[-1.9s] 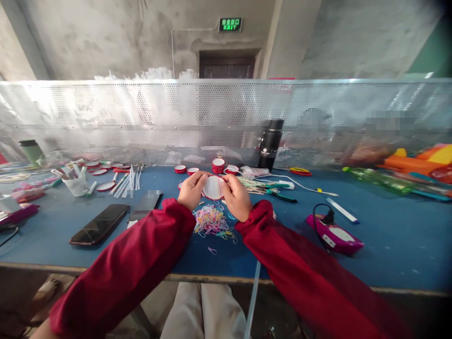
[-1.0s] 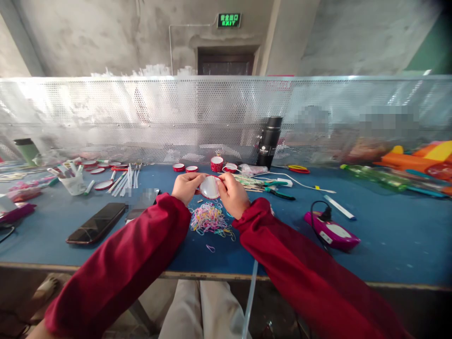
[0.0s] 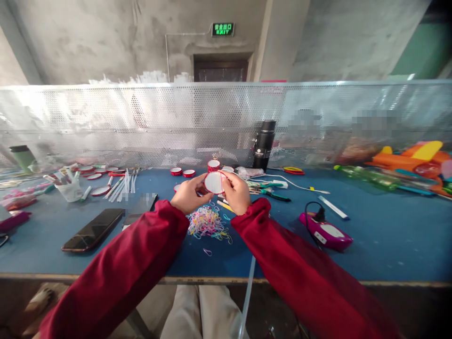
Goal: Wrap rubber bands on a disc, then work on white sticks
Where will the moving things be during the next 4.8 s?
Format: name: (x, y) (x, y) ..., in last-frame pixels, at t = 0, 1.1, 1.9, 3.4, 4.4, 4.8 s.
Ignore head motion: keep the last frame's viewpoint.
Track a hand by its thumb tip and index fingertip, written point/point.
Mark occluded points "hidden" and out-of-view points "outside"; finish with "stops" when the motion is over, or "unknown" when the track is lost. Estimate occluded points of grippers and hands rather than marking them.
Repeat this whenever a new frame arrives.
red and white drum-like disc: (215, 183) (213, 180) (204, 189) (201, 190) (213, 190) (210, 192)
left hand: (213, 195)/(214, 177) (206, 184)/(208, 177) (197, 172)/(202, 178) (191, 171)/(198, 177) (212, 188)/(209, 184) (215, 188)/(210, 175)
right hand: (222, 178)/(217, 172) (222, 180)/(220, 180) (211, 184)/(209, 187) (210, 186)/(210, 190) (209, 192)/(210, 182) (214, 188)/(213, 182)

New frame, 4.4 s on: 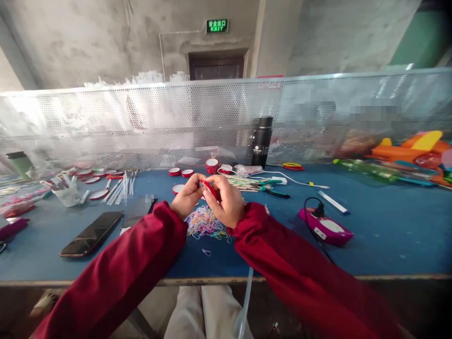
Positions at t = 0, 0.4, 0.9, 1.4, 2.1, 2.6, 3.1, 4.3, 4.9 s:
red and white drum-like disc: (210, 190) (206, 192) (206, 196) (206, 196) (206, 196) (207, 195) (217, 185) (216, 178) (216, 183)
left hand: (209, 188)/(206, 183) (211, 188)/(206, 175) (213, 190)/(209, 175) (213, 190)/(209, 175) (212, 191)/(209, 175) (212, 188)/(210, 175) (216, 198)/(213, 176) (207, 186)/(202, 167) (208, 186)/(209, 181)
right hand: (206, 192)/(206, 182) (210, 188)/(210, 182) (218, 181)/(212, 184) (218, 181)/(213, 183) (218, 181)/(213, 183) (219, 179)/(213, 181) (231, 169)/(222, 174) (217, 177)/(216, 180) (209, 187)/(209, 192)

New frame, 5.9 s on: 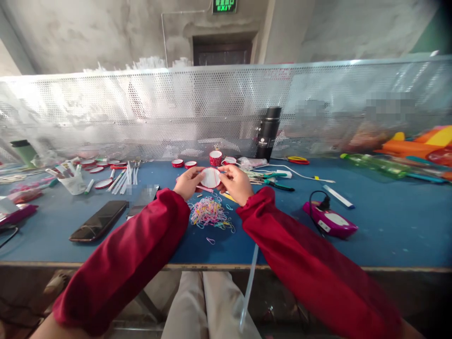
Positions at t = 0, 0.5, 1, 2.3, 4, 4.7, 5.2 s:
red and white drum-like disc: (210, 177) (199, 184) (201, 193) stops
left hand: (207, 173)/(207, 170) (195, 181)/(193, 177) unknown
right hand: (218, 174)/(217, 170) (220, 173)/(219, 169) (231, 162)/(228, 161) (246, 156)/(238, 157) unknown

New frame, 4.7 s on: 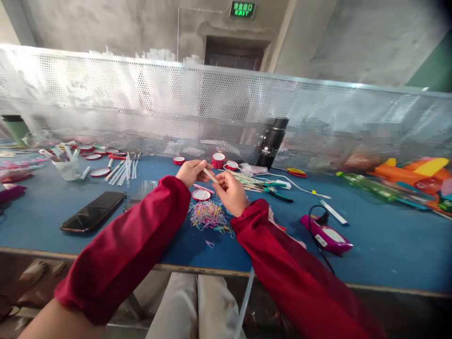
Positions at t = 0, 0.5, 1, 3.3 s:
flat pale wooden stick: (210, 176) (211, 175) (208, 174) (184, 154)
left hand: (209, 160)/(212, 168) (214, 172)/(209, 161) (206, 157)/(207, 165) (193, 152)/(184, 161)
right hand: (214, 183)/(216, 181) (215, 181)/(217, 189) (211, 183)/(213, 192) (245, 162)/(240, 176)

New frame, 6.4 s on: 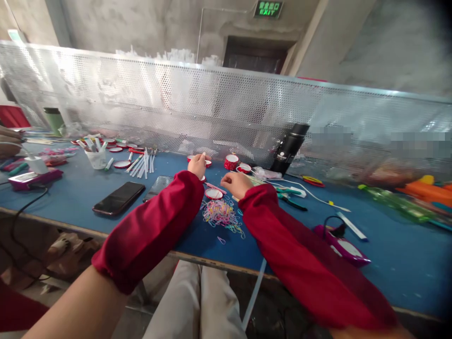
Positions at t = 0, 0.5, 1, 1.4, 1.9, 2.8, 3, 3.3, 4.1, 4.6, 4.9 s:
flat pale wooden stick: hidden (203, 154) (214, 165) (210, 160) (214, 160) (213, 161) (216, 164) (224, 173) (221, 164) (212, 163) (215, 167)
pink marker: (215, 187) (213, 184) (243, 176) (289, 166) (242, 193) (242, 206) stops
white marker: (247, 201) (247, 201) (247, 201) (247, 201) (247, 201) (246, 194) (245, 183) (242, 184) (251, 178) (238, 176) (255, 167)
black marker cap: (235, 194) (235, 194) (235, 194) (235, 194) (235, 194) (234, 187) (230, 176) (227, 177) (230, 171) hidden hidden
right hand: (222, 184)/(223, 185) (207, 174)/(215, 174) (247, 164)/(244, 161) (284, 167)/(287, 159) (243, 202)/(244, 186) (249, 195)/(249, 199) (246, 186)/(246, 187) (241, 186)/(237, 185) (234, 180)/(241, 172) (236, 185)/(237, 183) (244, 170)/(250, 164)

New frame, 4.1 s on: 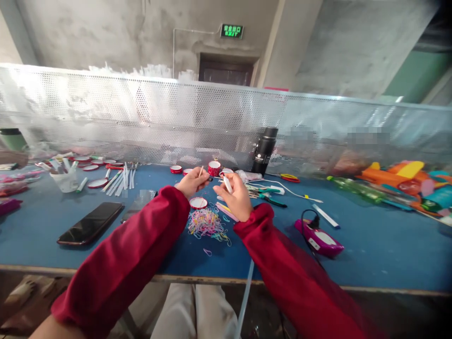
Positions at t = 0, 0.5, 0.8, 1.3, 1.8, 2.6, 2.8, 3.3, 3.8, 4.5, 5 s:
flat pale wooden stick: (201, 172) (192, 172) (196, 175) (215, 185) (222, 192) (220, 197) (221, 197) (217, 192) stops
white marker: (227, 184) (219, 183) (232, 172) (230, 179) (239, 179) (239, 182) (241, 182) (236, 188) stops
left hand: (212, 173)/(206, 177) (195, 171)/(198, 175) (201, 175)/(200, 176) (221, 193)/(217, 187) (228, 203)/(222, 198) (230, 200)/(225, 205) (231, 204)/(226, 207) (225, 192)/(222, 195) stops
right hand: (214, 187)/(220, 178) (220, 191)/(220, 189) (225, 175)/(230, 169) (219, 183)/(230, 173) (225, 178)/(234, 175) (219, 182)/(229, 179) (224, 178)/(232, 177) (234, 180)/(224, 175) (225, 183)/(227, 184) (236, 179)/(225, 173) (225, 183)/(225, 185)

